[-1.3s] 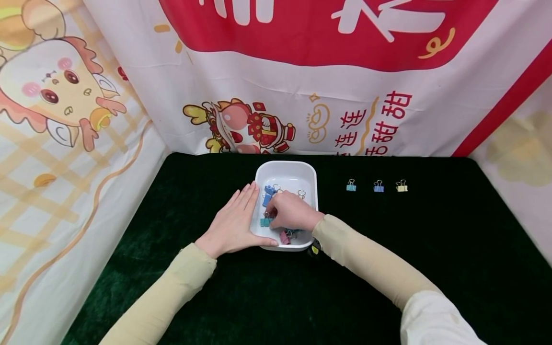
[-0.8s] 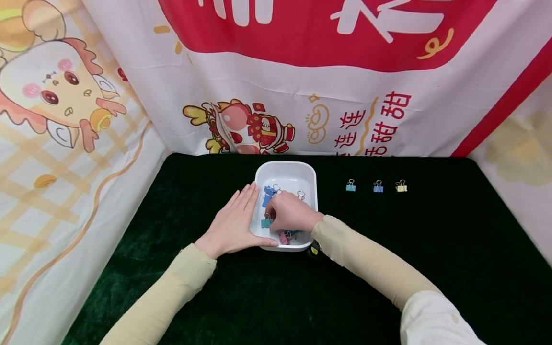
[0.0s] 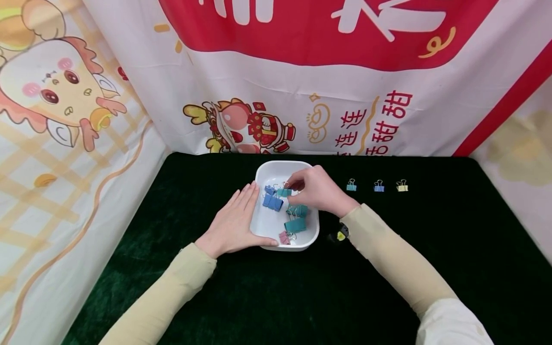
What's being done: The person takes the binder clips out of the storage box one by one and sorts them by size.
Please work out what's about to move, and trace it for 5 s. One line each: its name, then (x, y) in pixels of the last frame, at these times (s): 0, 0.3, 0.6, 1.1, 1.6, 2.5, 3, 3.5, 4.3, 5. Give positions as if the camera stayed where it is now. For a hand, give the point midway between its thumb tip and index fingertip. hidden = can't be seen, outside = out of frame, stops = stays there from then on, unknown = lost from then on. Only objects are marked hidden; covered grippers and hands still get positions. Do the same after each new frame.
medium teal binder clip: (284, 192) (302, 182) (324, 177) (352, 182) (359, 202) (354, 207) stops
right hand: (282, 195) (299, 186) (322, 181) (350, 186) (357, 204) (353, 209) (354, 197) (345, 184) (297, 209) (283, 228)

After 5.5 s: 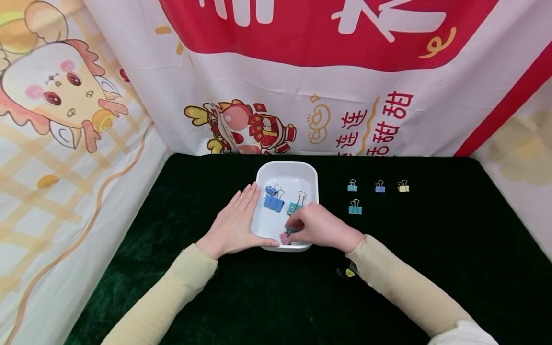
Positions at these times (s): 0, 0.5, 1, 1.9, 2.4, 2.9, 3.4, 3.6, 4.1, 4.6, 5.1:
pink binder clip: (285, 238) (286, 238) (288, 240) (290, 228) (299, 213) (322, 201) (350, 188) (363, 187) (383, 190) (392, 209) (387, 208)
right hand: (282, 234) (282, 237) (283, 238) (285, 227) (295, 212) (317, 197) (348, 186) (359, 184) (379, 186) (386, 203) (379, 202)

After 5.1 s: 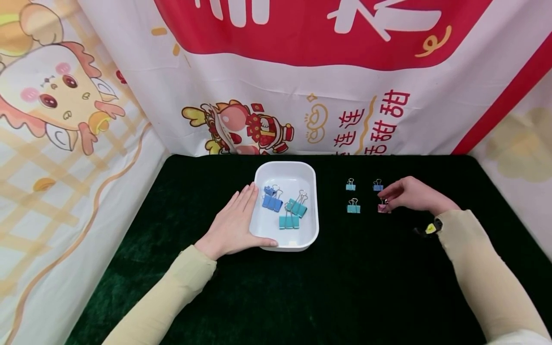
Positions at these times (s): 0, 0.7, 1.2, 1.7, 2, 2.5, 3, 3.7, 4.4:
right hand: (377, 201) (380, 190) (372, 173) (346, 173) (328, 177) (305, 178) (285, 172) (264, 177) (262, 187)

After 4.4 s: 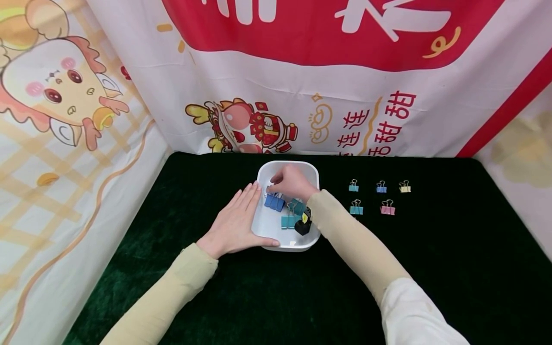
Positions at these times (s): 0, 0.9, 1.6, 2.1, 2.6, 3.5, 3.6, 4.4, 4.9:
medium blue binder clip: (271, 191) (272, 188) (273, 185) (275, 177) (285, 166) (326, 159) (332, 159) (381, 178) (408, 195)
right hand: (265, 187) (270, 180) (267, 184) (269, 174) (280, 165) (322, 156) (328, 157) (377, 173) (406, 190)

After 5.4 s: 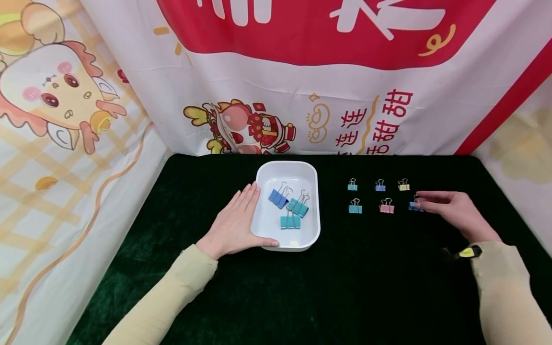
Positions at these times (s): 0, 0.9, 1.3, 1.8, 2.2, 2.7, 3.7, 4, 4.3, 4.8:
right hand: (412, 199) (410, 199) (411, 188) (385, 176) (349, 178) (313, 191) (282, 209) (282, 212) (278, 218) (278, 219)

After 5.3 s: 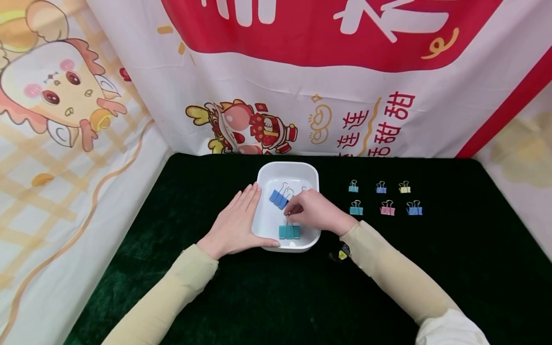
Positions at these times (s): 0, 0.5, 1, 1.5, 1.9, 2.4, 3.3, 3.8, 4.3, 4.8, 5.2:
large teal binder clip: (290, 231) (289, 230) (288, 237) (286, 238) (287, 232) (301, 211) (355, 188) (373, 192) (375, 207) (367, 229) (365, 236)
right hand: (282, 217) (284, 221) (283, 225) (279, 227) (282, 221) (297, 202) (355, 175) (375, 176) (375, 191) (365, 212) (361, 219)

